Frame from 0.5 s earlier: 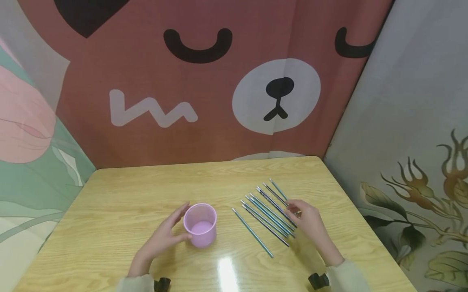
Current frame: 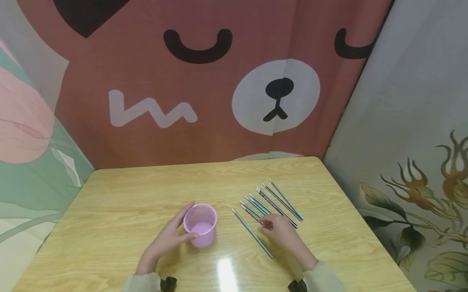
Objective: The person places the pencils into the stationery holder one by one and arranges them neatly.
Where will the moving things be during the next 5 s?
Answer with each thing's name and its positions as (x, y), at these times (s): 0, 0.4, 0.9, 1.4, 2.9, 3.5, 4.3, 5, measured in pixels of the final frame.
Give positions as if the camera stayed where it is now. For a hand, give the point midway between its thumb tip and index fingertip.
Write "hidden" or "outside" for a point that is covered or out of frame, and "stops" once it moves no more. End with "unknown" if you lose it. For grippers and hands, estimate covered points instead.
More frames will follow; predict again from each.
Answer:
pink plastic cup: (200, 225) (202, 225) (205, 226) (205, 226) (223, 225) stops
teal pencil: (252, 234) (252, 234) (251, 233) (251, 232) (238, 202) (235, 209) (231, 210) (229, 210)
left hand: (197, 219) (200, 219) (203, 220) (203, 220) (222, 220) stops
right hand: (261, 227) (252, 232) (252, 233) (251, 231) (238, 205) (237, 204) (234, 201) (245, 197)

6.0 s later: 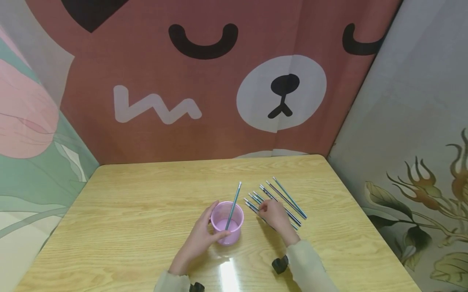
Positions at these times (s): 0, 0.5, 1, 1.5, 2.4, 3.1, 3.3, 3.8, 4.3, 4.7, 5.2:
dark navy pencil: (265, 221) (263, 223) (266, 225) (267, 218) (262, 184) (243, 201) (240, 203) (235, 207) stops
right hand: (261, 212) (260, 217) (258, 215) (263, 204) (268, 174) (246, 192) (242, 196) (237, 203) (258, 187) (282, 182) (292, 191)

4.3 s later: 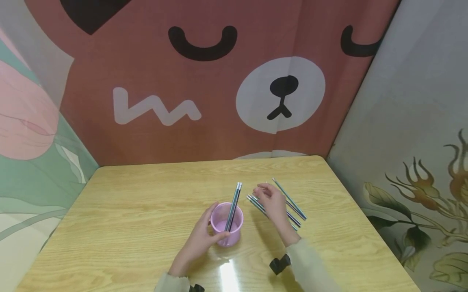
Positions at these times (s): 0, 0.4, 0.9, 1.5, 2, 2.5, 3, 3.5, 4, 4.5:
teal pencil: (290, 199) (290, 199) (290, 199) (288, 198) (291, 198) (290, 193) (282, 180) (271, 187) (260, 192) (246, 198)
right hand: (258, 188) (281, 183) (292, 192) (294, 198) (293, 198) (294, 193) (284, 179) (269, 190) (257, 195) (245, 199)

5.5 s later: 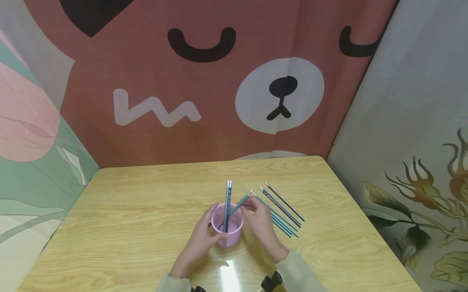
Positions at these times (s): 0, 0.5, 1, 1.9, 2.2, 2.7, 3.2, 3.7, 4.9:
dark navy pencil: (284, 202) (284, 202) (284, 202) (285, 202) (287, 202) (290, 192) (282, 181) (274, 182) (248, 197)
right hand: (243, 205) (268, 191) (280, 191) (286, 201) (287, 200) (290, 189) (283, 179) (275, 182) (249, 196)

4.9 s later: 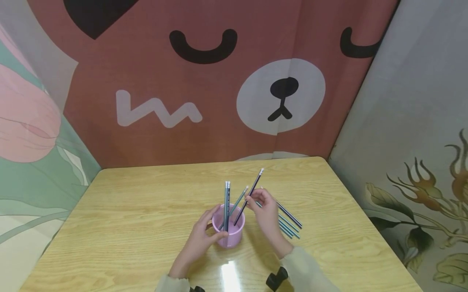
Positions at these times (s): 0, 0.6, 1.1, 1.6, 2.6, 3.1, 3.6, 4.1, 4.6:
dark navy pencil: (249, 197) (241, 201) (235, 208) stops
dark navy pencil: (283, 208) (283, 208) (283, 208) (283, 208) (283, 208) (283, 208) (281, 209) (283, 207) (285, 197)
right hand: (250, 197) (241, 202) (241, 200) (241, 201) (276, 192) (281, 204) (279, 209) (280, 207) (285, 195)

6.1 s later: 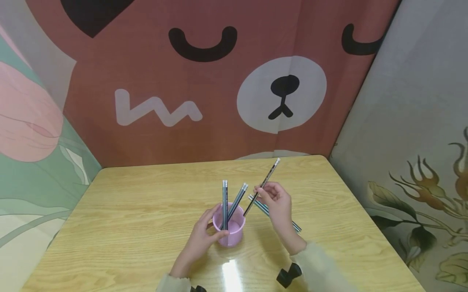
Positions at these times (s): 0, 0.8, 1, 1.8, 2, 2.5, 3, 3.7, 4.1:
dark navy pencil: (262, 187) (245, 199) (243, 202) (237, 206) stops
dark navy pencil: (295, 225) (295, 225) (295, 225) (295, 225) (295, 225) (295, 225) (295, 225) (279, 211) (280, 210)
right hand: (261, 189) (244, 198) (244, 200) (239, 205) (239, 205) (253, 195) (277, 199) (279, 208) (279, 208)

